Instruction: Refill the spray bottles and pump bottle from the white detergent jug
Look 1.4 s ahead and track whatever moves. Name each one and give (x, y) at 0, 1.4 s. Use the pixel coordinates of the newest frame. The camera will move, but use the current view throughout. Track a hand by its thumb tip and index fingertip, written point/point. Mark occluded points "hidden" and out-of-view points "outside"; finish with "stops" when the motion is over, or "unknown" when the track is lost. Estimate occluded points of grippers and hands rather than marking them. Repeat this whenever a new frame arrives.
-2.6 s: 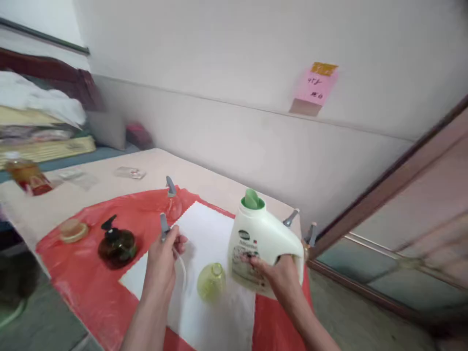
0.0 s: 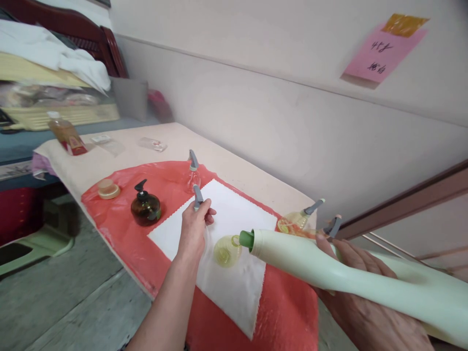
right hand: (323, 274)/(315, 243) (335, 277)/(315, 245)

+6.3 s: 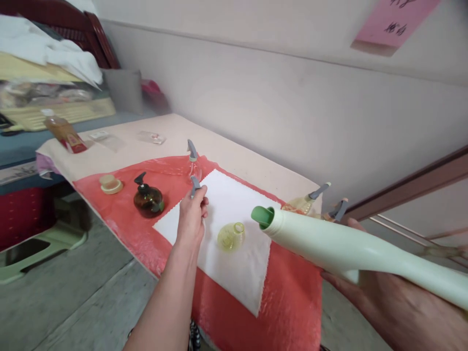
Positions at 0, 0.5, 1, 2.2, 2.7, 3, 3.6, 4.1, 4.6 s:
white detergent jug with green spout: hidden (345, 259) (310, 240) (264, 191) stops
ribbed yellow spray bottle: (231, 237) (231, 237) (231, 237) (233, 238) (252, 236) (273, 242) (299, 256) (283, 244) (302, 261)
grey spray head with pale yellow trigger: (195, 184) (197, 183) (197, 183) (191, 178) (236, 190) (248, 197) (255, 204) (247, 201) (252, 203)
left hand: (206, 186)/(203, 193) (204, 189)/(201, 192) (205, 189)/(202, 194) (197, 182)/(202, 183) (245, 199)/(246, 195) (254, 206)/(258, 205) (257, 213)/(261, 212) (251, 209)/(253, 206) (255, 212)/(259, 212)

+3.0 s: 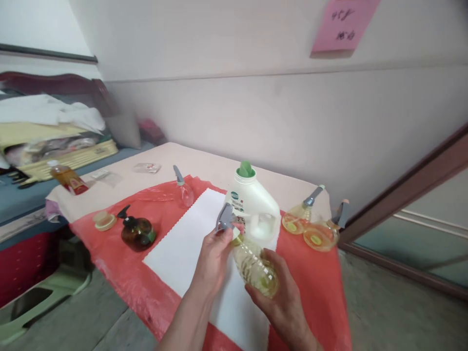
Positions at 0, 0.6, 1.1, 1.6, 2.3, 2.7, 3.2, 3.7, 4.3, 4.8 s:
ribbed yellow spray bottle: (254, 268) (272, 284) (261, 269) (274, 290) (262, 268) (255, 268) (252, 257) (251, 261) stops
grey spray head with pale yellow trigger: (226, 218) (231, 226) (224, 223) (229, 224) (215, 222) (215, 223) (209, 223) stops
left hand: (231, 228)/(238, 226) (234, 236)/(239, 234) (228, 232)/(233, 228) (233, 235)/(239, 233) (221, 228)/(225, 227) stops
right hand: (251, 282)/(264, 253) (268, 301)/(257, 257) (252, 286)/(263, 250) (275, 290)/(255, 262) (269, 285)/(267, 254) (279, 261)/(258, 253) (270, 267)/(260, 248) (270, 258)/(252, 256) (268, 261)/(253, 253) (268, 262)/(251, 257)

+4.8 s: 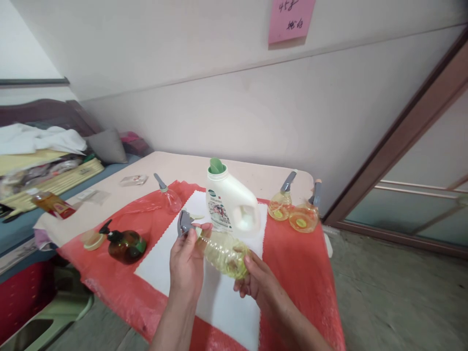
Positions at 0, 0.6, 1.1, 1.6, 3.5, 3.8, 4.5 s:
ribbed yellow spray bottle: (226, 254) (239, 259) (266, 241) hidden (277, 222) stops
grey spray head with pale yellow trigger: (186, 224) (225, 248) (292, 236) hidden (280, 197) stops
clear pink spray bottle: (172, 200) (172, 200) (172, 200) (172, 200) hidden hidden (209, 258)
grey spray head with pale green trigger: (160, 182) (160, 182) (160, 182) (160, 182) hidden hidden (167, 226)
left hand: (194, 228)/(198, 225) (240, 250)/(227, 239) (257, 265)/(250, 247) (239, 248)/(236, 244) unknown
right hand: (245, 252)/(234, 250) (236, 277)/(243, 244) (263, 250)/(272, 233) unknown

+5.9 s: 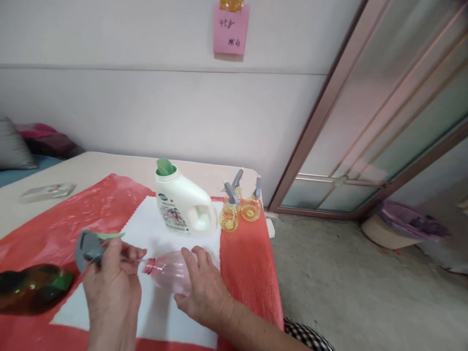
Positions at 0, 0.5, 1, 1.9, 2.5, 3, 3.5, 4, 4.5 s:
white detergent jug with green spout: (182, 203) (182, 203) (182, 203) (193, 198) (252, 258) (251, 256) (257, 254) (251, 255) (253, 254)
clear pink spray bottle: (171, 271) (182, 263) (180, 273) stops
grey spray head with pale green trigger: (92, 250) (62, 260) (29, 273) (14, 277) (40, 267) (43, 264) stops
right hand: (181, 300)/(182, 252) (184, 288)/(193, 249) (182, 274)/(196, 245) (162, 220)/(192, 194) (241, 264)/(228, 228) (247, 258)/(215, 238) (246, 256)/(224, 233) (242, 259)/(216, 234) (242, 259)/(219, 233)

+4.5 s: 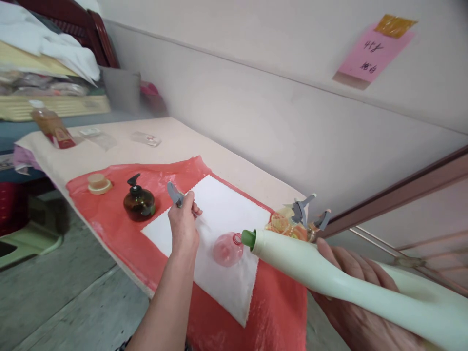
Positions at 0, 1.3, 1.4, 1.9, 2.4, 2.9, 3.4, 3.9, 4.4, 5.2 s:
right hand: (322, 277)/(315, 245) (340, 277)/(317, 244) (338, 276)/(319, 244) (339, 276)/(320, 242) (341, 276)/(322, 242) (347, 280)/(324, 243) (347, 279)/(325, 244) (349, 278)/(327, 245) (349, 280)/(325, 245) (346, 283)/(323, 245)

